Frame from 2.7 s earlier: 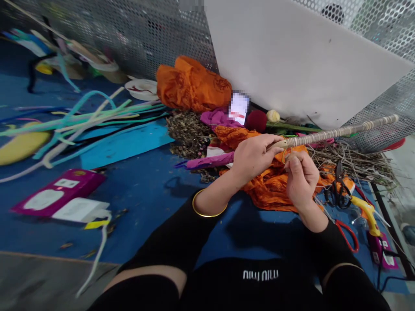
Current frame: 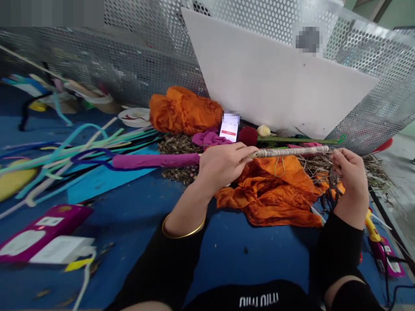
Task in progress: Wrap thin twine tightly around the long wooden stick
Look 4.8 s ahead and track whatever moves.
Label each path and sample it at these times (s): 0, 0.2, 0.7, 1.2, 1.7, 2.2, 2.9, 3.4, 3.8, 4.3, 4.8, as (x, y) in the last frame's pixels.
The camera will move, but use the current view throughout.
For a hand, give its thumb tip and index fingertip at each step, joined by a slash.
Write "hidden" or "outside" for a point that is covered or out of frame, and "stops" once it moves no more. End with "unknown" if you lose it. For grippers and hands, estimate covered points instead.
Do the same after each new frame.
long wooden stick with purple-wrapped end: (233, 155) (241, 161) (255, 161) (265, 154) (263, 147) (269, 157) (272, 163) (262, 172) stops
thin twine: (302, 153) (306, 154) (297, 162) (267, 165) (266, 161) (272, 166) (278, 169) (284, 164) stops
left hand: (247, 156)/(256, 150) (249, 161)/(258, 157) (253, 164)/(262, 155) (264, 159)/(270, 148) (258, 153)/(265, 141) (269, 160)/(273, 151) (273, 164)/(274, 163) (276, 173)/(274, 172) (277, 175)/(274, 173) (276, 175)/(273, 175) (275, 174)/(279, 172)
right hand: (330, 150)/(332, 160) (343, 145)/(345, 155) (329, 148)/(331, 153) (262, 169)/(262, 163) (261, 171)/(273, 182) (287, 168)/(281, 182) (288, 162)/(285, 179) (297, 153)/(290, 163) (303, 152)/(299, 165) (293, 153)/(292, 164) (285, 155)/(288, 167)

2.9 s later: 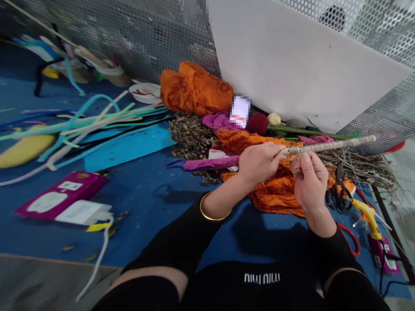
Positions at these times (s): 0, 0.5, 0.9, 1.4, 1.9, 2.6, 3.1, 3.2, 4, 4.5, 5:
long wooden stick with purple-wrapped end: (282, 153) (271, 161) (270, 161) (270, 161) (270, 161) (258, 151) (259, 148) (265, 145) (280, 143) (285, 150) (274, 153)
thin twine: (292, 159) (297, 155) (299, 154) (296, 154) (297, 155) (311, 153) (312, 151) (307, 154) (284, 152) (288, 160) (289, 159)
left hand: (284, 154)/(284, 153) (286, 164)/(283, 163) (286, 165)/(282, 163) (285, 165)/(282, 165) (285, 165)/(289, 163) (275, 155)/(277, 153) (258, 150)/(264, 145) (262, 148)/(266, 143) (276, 148)/(281, 141) (284, 152)/(288, 146) (280, 154)/(280, 155)
right hand: (304, 153)/(297, 170) (313, 145)/(303, 155) (320, 144)/(312, 157) (309, 144)/(304, 156) (298, 146)/(299, 158) (348, 142)/(346, 154) (346, 144)/(349, 154) (336, 149)/(343, 155) (294, 167)/(283, 174) (293, 162)/(285, 175) (303, 157)/(292, 161)

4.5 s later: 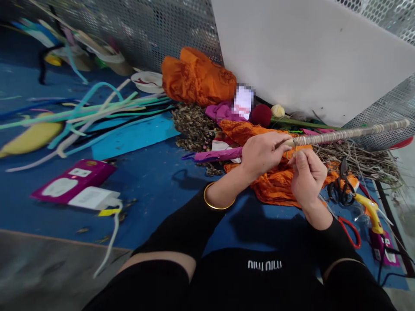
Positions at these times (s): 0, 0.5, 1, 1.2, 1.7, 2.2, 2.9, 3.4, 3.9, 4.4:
long wooden stick with purple-wrapped end: (289, 143) (278, 145) (274, 150) (275, 149) (273, 150) (241, 130) (268, 131) (278, 129) (287, 142) (287, 147)
thin twine: (292, 152) (293, 151) (294, 147) (295, 145) (298, 145) (313, 140) (306, 142) (290, 142) (293, 150) (293, 154)
left hand: (288, 144)/(291, 139) (284, 147)/(283, 147) (281, 151)/(282, 151) (281, 151)/(285, 148) (285, 151)/(289, 148) (259, 134)/(266, 131) (265, 135)/(270, 128) (277, 135)/(281, 127) (285, 144)/(289, 138) (288, 146)/(288, 148)
right hand: (298, 154)/(289, 167) (308, 148)/(297, 153) (301, 142)/(290, 145) (302, 140)/(291, 144) (305, 137)/(297, 144) (345, 144)/(347, 148) (329, 140)/(332, 141) (287, 147)/(283, 156) (302, 146)/(295, 160) (301, 150)/(293, 162)

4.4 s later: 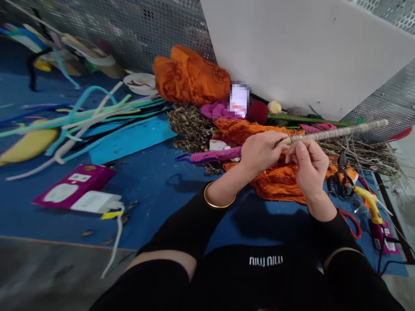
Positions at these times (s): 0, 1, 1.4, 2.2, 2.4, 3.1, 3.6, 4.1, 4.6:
long wooden stick with purple-wrapped end: (284, 143) (276, 147) (275, 146) (265, 135) (276, 131) (283, 132) (286, 140) (283, 146) (277, 147)
thin twine: (290, 149) (294, 141) (294, 140) (300, 139) (302, 139) (286, 143) (289, 148) (296, 142) (294, 138)
left hand: (285, 142)/(285, 143) (282, 148)/(287, 143) (285, 148)/(287, 146) (266, 137)/(270, 131) (275, 137)/(279, 129) (283, 137)/(286, 131) (286, 142)/(288, 141) (286, 146)/(285, 146) (280, 148)/(284, 146)
right hand: (298, 144)/(290, 157) (300, 132)/(295, 141) (299, 131)/(295, 142) unknown

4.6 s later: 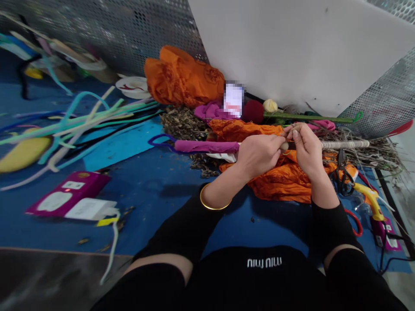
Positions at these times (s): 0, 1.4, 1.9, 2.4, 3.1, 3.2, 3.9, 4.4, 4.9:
long wooden stick with purple-wrapped end: (274, 146) (250, 139) (285, 123) (292, 121) (291, 127) (290, 129) (288, 135) (287, 140) (282, 141)
thin twine: (290, 136) (309, 138) (292, 140) (291, 138) (287, 141) (287, 143) (293, 144) (303, 137) (306, 137)
left hand: (276, 147)/(281, 145) (251, 142)/(257, 138) (284, 130)/(286, 121) (287, 127)/(288, 122) (287, 133)/(293, 128) (286, 134)/(293, 130) (287, 136)/(292, 133) (285, 142)/(291, 141) (286, 143)/(295, 136)
right hand: (294, 130)/(290, 140) (365, 118)/(359, 131) (312, 126)/(304, 124) (299, 143)/(289, 151) (302, 136)/(294, 151) (298, 141)/(290, 154) (312, 129)/(304, 140) (309, 127)/(303, 139) (310, 125)/(305, 140)

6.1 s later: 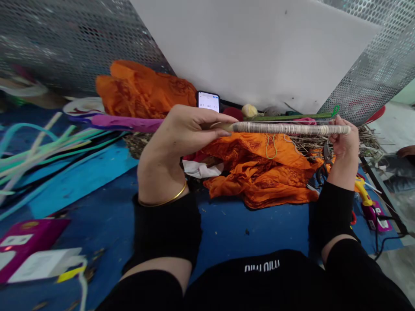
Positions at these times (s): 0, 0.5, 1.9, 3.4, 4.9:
long wooden stick with purple-wrapped end: (230, 127) (263, 128) (276, 132) (288, 133) (272, 136)
thin twine: (285, 131) (270, 138) (285, 135) (278, 147) (273, 146)
left hand: (235, 132)/(237, 124) (256, 133)/(266, 122) (269, 135)/(275, 119) (276, 145)/(279, 142) (271, 138)/(276, 134)
right hand: (335, 114)/(335, 126) (267, 139)/(264, 133) (295, 121)/(291, 127) (294, 126)/(296, 127) (281, 133)/(277, 146)

